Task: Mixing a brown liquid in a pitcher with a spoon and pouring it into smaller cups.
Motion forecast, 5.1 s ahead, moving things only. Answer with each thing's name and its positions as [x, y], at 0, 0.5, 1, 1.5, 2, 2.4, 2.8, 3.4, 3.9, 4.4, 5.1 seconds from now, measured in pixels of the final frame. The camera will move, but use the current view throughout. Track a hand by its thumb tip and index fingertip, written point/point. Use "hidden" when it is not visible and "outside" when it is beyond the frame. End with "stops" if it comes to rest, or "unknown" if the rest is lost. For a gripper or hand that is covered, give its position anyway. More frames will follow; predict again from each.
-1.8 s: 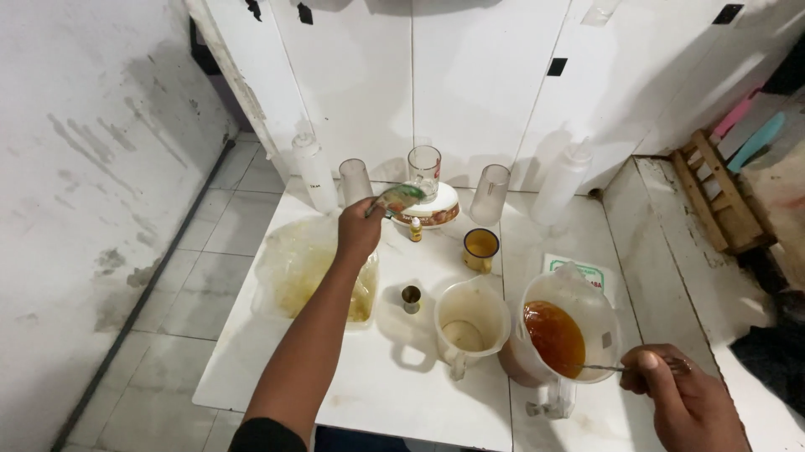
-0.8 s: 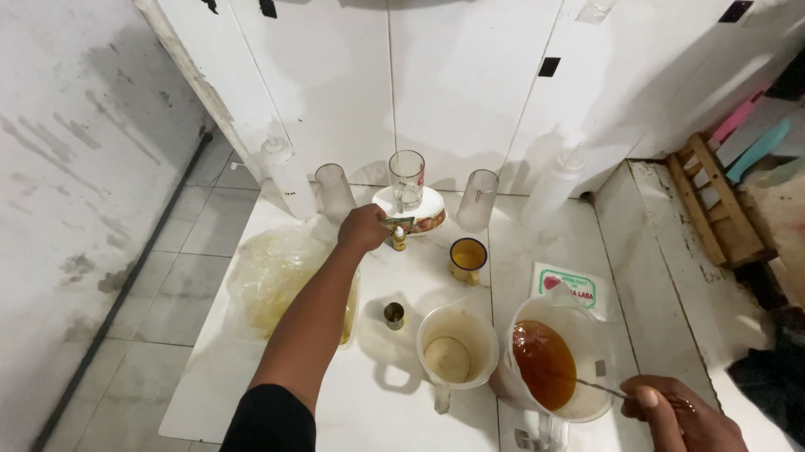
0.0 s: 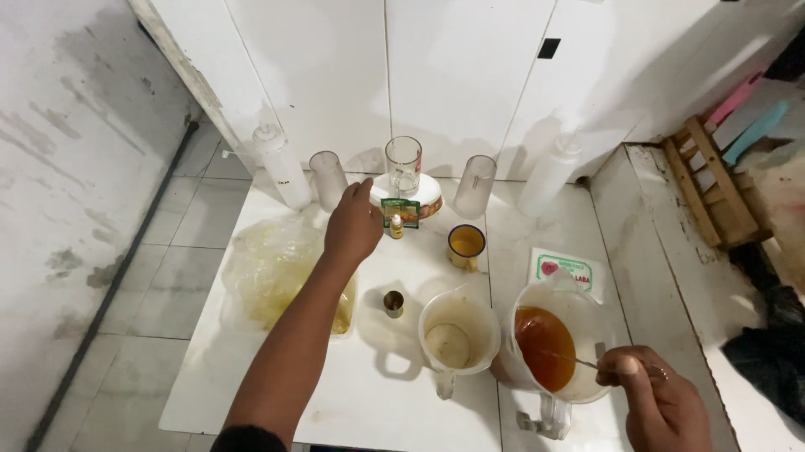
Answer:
long metal bar spoon with fork end: [596, 367] [562, 385] [574, 407] [628, 416] [628, 409] [626, 370] [633, 353] [610, 318] [590, 309] [593, 305] [580, 307]
large plastic pitcher: [557, 343] [557, 343] [557, 350] [579, 358] [576, 354] [559, 349] [553, 362] [544, 355] [534, 355] [535, 353] [528, 358]
small plastic measuring jug: [458, 333] [458, 333] [458, 333] [458, 333] [437, 326] stops
left hand: [371, 209]/[369, 179] [478, 399]/[453, 356] [474, 406]/[420, 355] [451, 407]/[386, 353] [452, 388]/[389, 339] [434, 385]/[391, 345] [423, 404]/[416, 387] [416, 402]/[412, 385] stops
right hand: [629, 352]/[601, 376] [570, 405]/[546, 382] [565, 412]/[556, 390] [640, 409]/[623, 403] [627, 391]/[613, 402] [619, 356]/[609, 375] [616, 345]/[632, 390] [589, 320]/[600, 336] [571, 318]/[580, 323] [575, 310]/[584, 316] [560, 316]/[575, 318]

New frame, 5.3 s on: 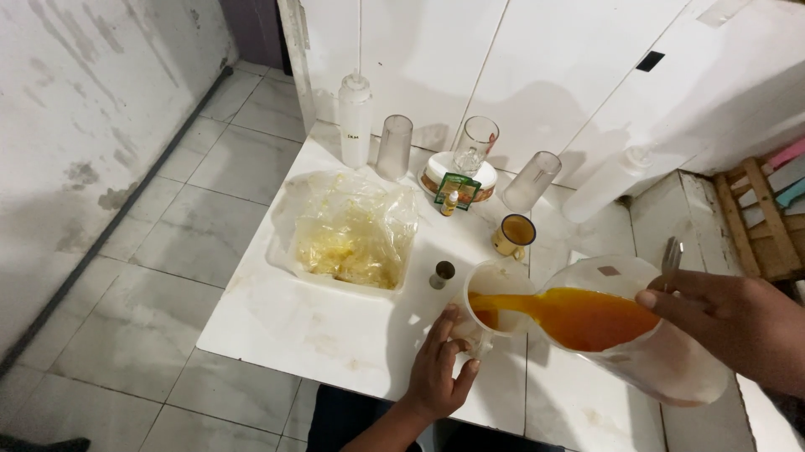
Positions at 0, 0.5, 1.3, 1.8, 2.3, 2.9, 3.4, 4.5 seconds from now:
long metal bar spoon with fork end: [662, 293] [662, 312] [692, 390] [737, 373] [762, 367] [706, 335] [553, 304] [556, 320]
large plastic pitcher: [624, 324] [602, 328] [647, 354] [668, 357] stops
small plastic measuring jug: [497, 300] [492, 301] [503, 309] [507, 312] [507, 313] stops
left hand: [474, 360]/[466, 349] [476, 361]/[469, 349] [492, 369]/[483, 355] [494, 377]/[487, 354] [492, 374]/[491, 354] [493, 372]/[492, 358] [493, 377]/[492, 364] [490, 379]/[492, 366]
right hand: [644, 298]/[652, 302] [646, 310]/[661, 341] [700, 380]/[673, 377] [770, 358]/[726, 374] outside/[759, 384] [759, 338]/[710, 327] [570, 290]/[550, 290] [576, 302]/[564, 311]

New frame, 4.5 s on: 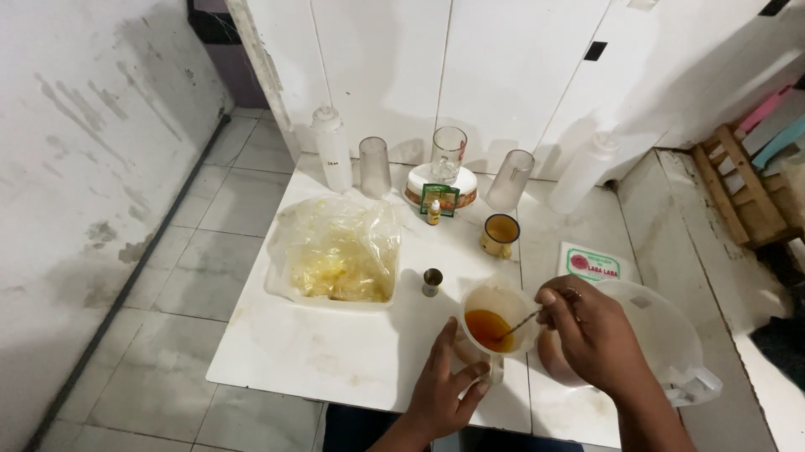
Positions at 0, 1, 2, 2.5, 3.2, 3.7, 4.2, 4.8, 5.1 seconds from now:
long metal bar spoon with fork end: [533, 315] [529, 321] [524, 306] [539, 317] [532, 304] [545, 332] [533, 311] stops
yellow enamel mug: [499, 234] [499, 234] [499, 234] [499, 234] [499, 234] [504, 234] [485, 210] [385, 349] [376, 355]
left hand: [485, 382]/[487, 369] [485, 382]/[487, 367] [484, 382]/[488, 368] [482, 377]/[490, 358] [479, 246]/[486, 229] [494, 249]/[486, 241] [492, 232]/[488, 224] [392, 373]/[392, 360] [379, 380]/[377, 355]
right hand: [549, 295]/[541, 305] [556, 289]/[536, 310] [555, 293]/[526, 295] [575, 287]/[549, 311] [571, 290]/[544, 296] [582, 321]/[550, 333] [564, 301]/[535, 306] [565, 295]/[536, 300] [568, 298]/[541, 299]

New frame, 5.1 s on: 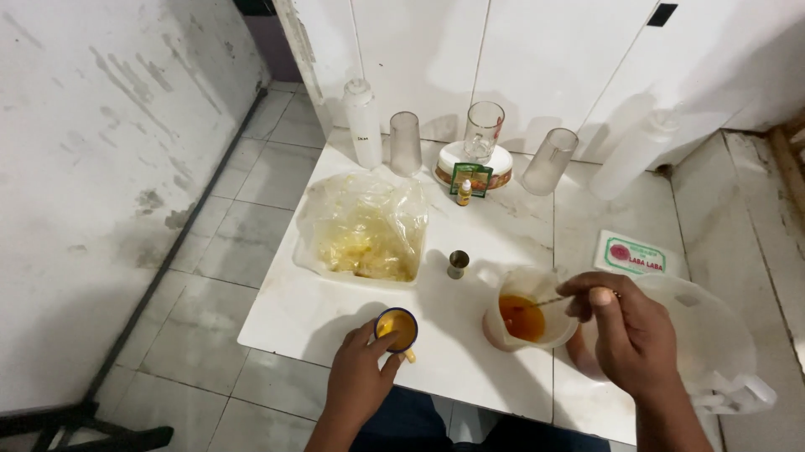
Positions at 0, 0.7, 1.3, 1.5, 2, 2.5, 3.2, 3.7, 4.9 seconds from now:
long metal bar spoon with fork end: [560, 299] [565, 310] [570, 319] [565, 304] [576, 312] [568, 321] [572, 291] [576, 311] [582, 307]
left hand: [398, 356]/[398, 332] [392, 328]/[397, 331] [401, 328]/[405, 308] [426, 356]/[395, 302] [425, 372]/[386, 304] [431, 363]/[396, 308] [427, 357]/[388, 305] stops
right hand: [600, 289]/[570, 288] [602, 293]/[576, 303] [609, 292]/[583, 310] [606, 294]/[572, 295] [618, 291]/[588, 303] [608, 302]/[580, 313] [617, 280]/[583, 282] [618, 289]/[590, 302] [628, 283]/[597, 298]

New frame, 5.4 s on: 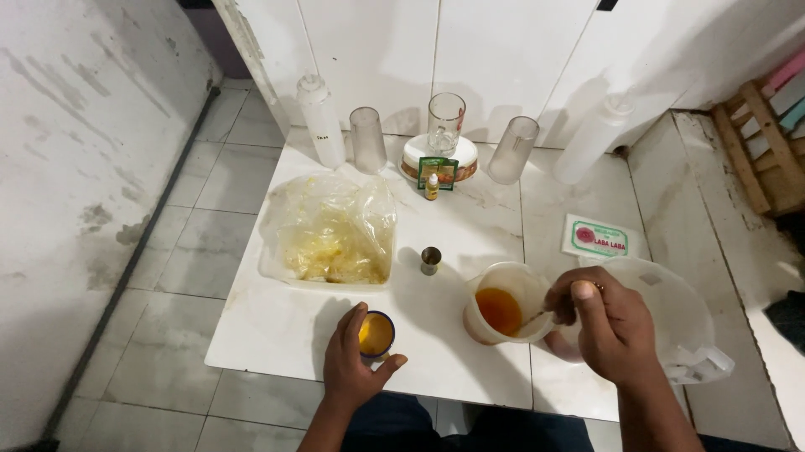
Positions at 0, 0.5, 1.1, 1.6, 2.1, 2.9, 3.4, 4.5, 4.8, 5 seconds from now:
long metal bar spoon with fork end: [542, 313] [525, 303] [551, 342] [535, 333] [545, 313] [455, 278] [446, 277] [488, 286] [540, 312] [542, 312]
small plastic measuring jug: [507, 304] [507, 304] [507, 304] [497, 300] [485, 299] [456, 312] [455, 311] [468, 318] [486, 309] [496, 291]
yellow enamel mug: [374, 335] [377, 334] [378, 332] [396, 321] [402, 315] [411, 323] stops
left hand: [404, 357]/[363, 308] [407, 358]/[365, 307] [407, 360]/[362, 308] [410, 337]/[384, 304] [418, 332]/[384, 295] [423, 343]/[394, 299] [421, 343]/[394, 299] [427, 343]/[393, 295] [428, 348]/[391, 300] [378, 329]/[380, 324]
right hand: [581, 283]/[554, 299] [563, 282]/[533, 294] [563, 331]/[553, 306] [535, 325]/[523, 305] [528, 294]/[510, 310] [438, 294]/[472, 310] [432, 292]/[466, 305] [459, 297]/[473, 308] [520, 299]/[512, 315] [529, 302]/[521, 302]

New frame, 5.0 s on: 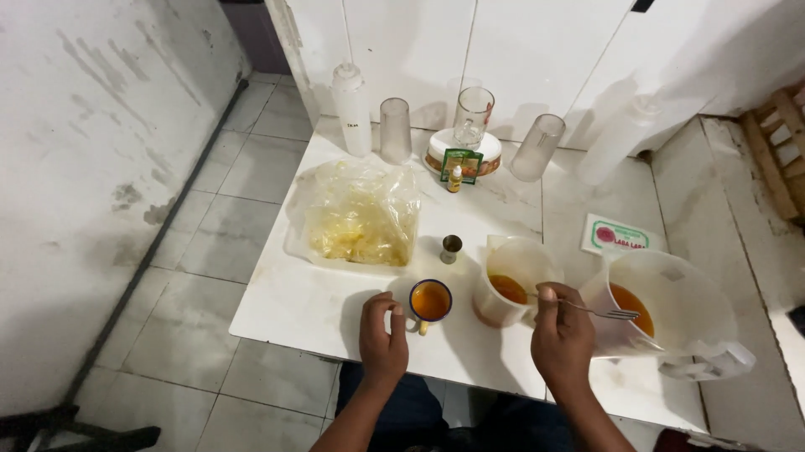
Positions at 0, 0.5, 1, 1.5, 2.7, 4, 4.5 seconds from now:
long metal bar spoon with fork end: [560, 301] [556, 268] stops
small plastic measuring jug: [514, 280] [520, 248] stops
yellow enamel mug: [429, 303] [440, 300] [460, 298] [470, 297] [475, 293] stops
small metal jigger: [450, 247] [450, 247] [450, 247] [450, 247] [443, 316] stops
left hand: [397, 310]/[399, 306] [426, 323]/[419, 283] [456, 324]/[437, 293] [437, 298]/[433, 275] [459, 321]/[443, 295] stops
right hand: [548, 289]/[539, 291] [537, 266]/[547, 251] [506, 328]/[563, 296] [479, 318]/[480, 337] [482, 322]/[482, 309] [478, 325]/[483, 313] [475, 323]/[482, 312]

